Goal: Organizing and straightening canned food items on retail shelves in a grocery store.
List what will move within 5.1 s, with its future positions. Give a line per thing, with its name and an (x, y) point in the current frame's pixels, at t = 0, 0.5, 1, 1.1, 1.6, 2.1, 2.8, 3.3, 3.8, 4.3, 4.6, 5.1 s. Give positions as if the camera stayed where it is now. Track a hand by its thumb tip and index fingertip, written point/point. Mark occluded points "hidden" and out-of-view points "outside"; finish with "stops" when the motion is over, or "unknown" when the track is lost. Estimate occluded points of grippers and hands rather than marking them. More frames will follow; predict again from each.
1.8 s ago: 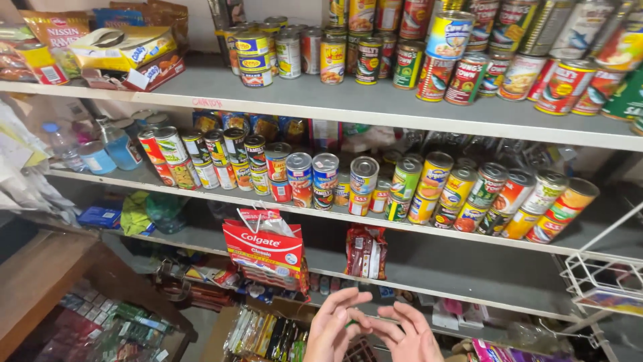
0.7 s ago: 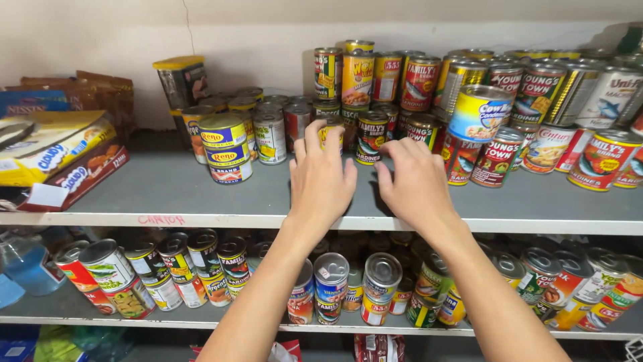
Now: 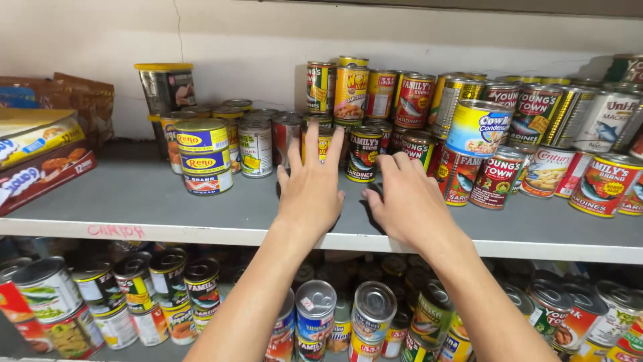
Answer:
yellow-orange can: (318, 147) (318, 147) (318, 143) (319, 141) (342, 155) (346, 155) (343, 155) (334, 160) (361, 238) outside outside outside
black Family's sardines can: (364, 154) (364, 154) (360, 152) (360, 151) (363, 153) (370, 153) (374, 157) (417, 147) (508, 214) outside outside outside
left hand: (340, 198)/(338, 128) (337, 205)/(331, 139) (343, 200)/(325, 134) (343, 200)/(329, 137) (347, 187)/(328, 144) (354, 181)/(331, 152) (356, 173)/(332, 140) (358, 169)/(301, 122) (361, 226)/(373, 198) outside outside outside
right hand: (367, 195)/(381, 163) (358, 197)/(369, 153) (364, 191)/(375, 130) (365, 192)/(374, 134) (383, 193)/(372, 135) (379, 185)/(385, 142) (371, 174)/(389, 151) (418, 156)/(463, 133) (637, 214)/(598, 196) unknown

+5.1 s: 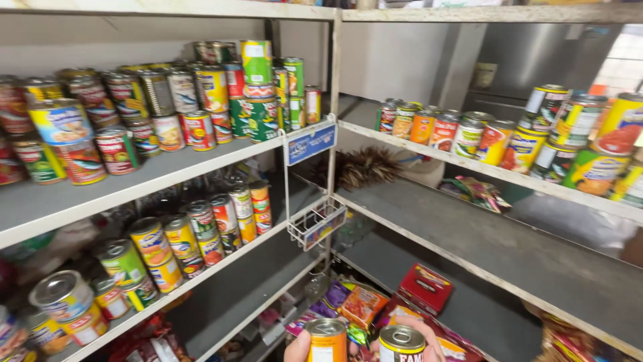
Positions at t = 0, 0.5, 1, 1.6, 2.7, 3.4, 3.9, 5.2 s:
yellow-orange can: (327, 344) outside outside outside hidden outside outside outside
black Family's sardines can: (402, 347) outside outside outside hidden hidden hidden hidden
left hand: (300, 325)/(336, 313) (370, 353)/(403, 355) outside outside unknown
right hand: (434, 344)/(399, 319) outside outside outside unknown

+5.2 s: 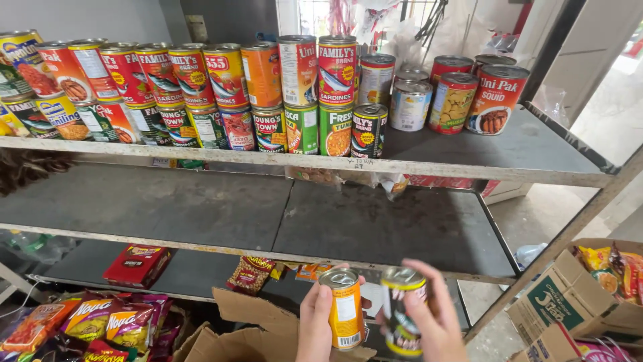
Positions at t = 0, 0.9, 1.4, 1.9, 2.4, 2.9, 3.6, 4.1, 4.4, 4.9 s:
yellow-orange can: (343, 309) (355, 245) (376, 230) (376, 190) (404, 103) (384, 75) (379, 79) (378, 81) (379, 79) (398, 70)
black Family's sardines can: (404, 311) (426, 119) (416, 121) (448, 109) stops
left hand: (324, 283)/(346, 268) (334, 222)/(353, 209) (356, 204)/(376, 197) (363, 170)/(372, 154) (390, 75)/(391, 60) (375, 97)/(364, 65) (369, 111)/(372, 86) (368, 112)/(365, 88) (370, 117)/(365, 93) (323, 230)/(319, 216)
right hand: (409, 295)/(404, 267) (417, 126)/(437, 96) (397, 129)/(412, 104) (427, 147)/(449, 127) (400, 125)/(423, 82) (383, 94)/(401, 54) (379, 102)/(394, 51) (377, 106)/(396, 51) (374, 114)/(399, 57) (389, 225)/(395, 214)

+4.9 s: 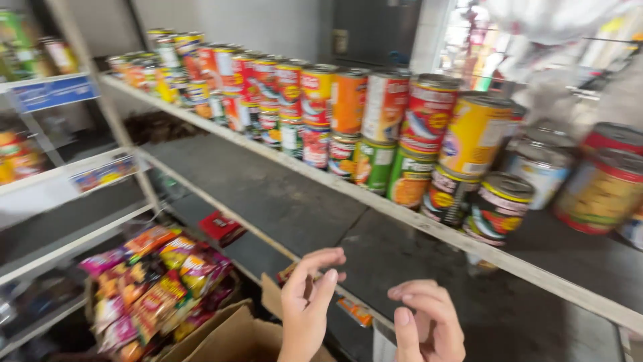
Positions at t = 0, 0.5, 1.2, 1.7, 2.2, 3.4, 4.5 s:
left hand: (333, 274)/(335, 259) outside/(206, 351) outside outside outside outside outside
right hand: (398, 306)/(409, 299) (302, 346)/(302, 337) outside outside outside (8, 320)/outside outside

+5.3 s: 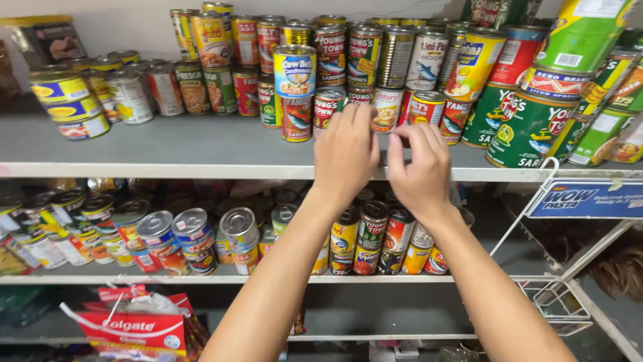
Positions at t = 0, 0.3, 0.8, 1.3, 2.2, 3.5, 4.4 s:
left hand: (373, 132)/(371, 114) (378, 125)/(373, 109) (365, 127)/(361, 104) (362, 122)/(362, 93) (365, 97)/(367, 65) (371, 70)/(363, 37) (376, 66)/(365, 40)
right hand: (394, 138)/(398, 136) (389, 127)/(396, 126) (386, 133)/(397, 121) (381, 131)/(393, 115) (378, 117)/(399, 73) (387, 75)/(397, 41) (384, 70)/(406, 43)

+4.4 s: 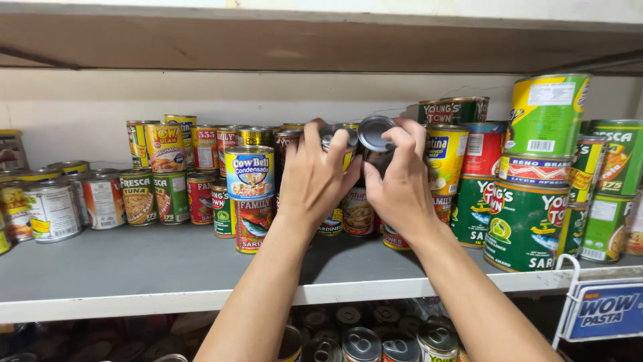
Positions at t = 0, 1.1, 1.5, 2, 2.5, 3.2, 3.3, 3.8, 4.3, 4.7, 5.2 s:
green Young's Town sardines can: (340, 149) (389, 293) hidden hidden hidden hidden hidden hidden hidden hidden hidden
gold and black patterned can: (378, 144) (509, 246) hidden hidden hidden hidden hidden hidden hidden hidden hidden
left hand: (356, 160)/(341, 130) (411, 228)/(357, 174) unknown
right hand: (366, 164)/(390, 131) (453, 272)/(596, 160) unknown

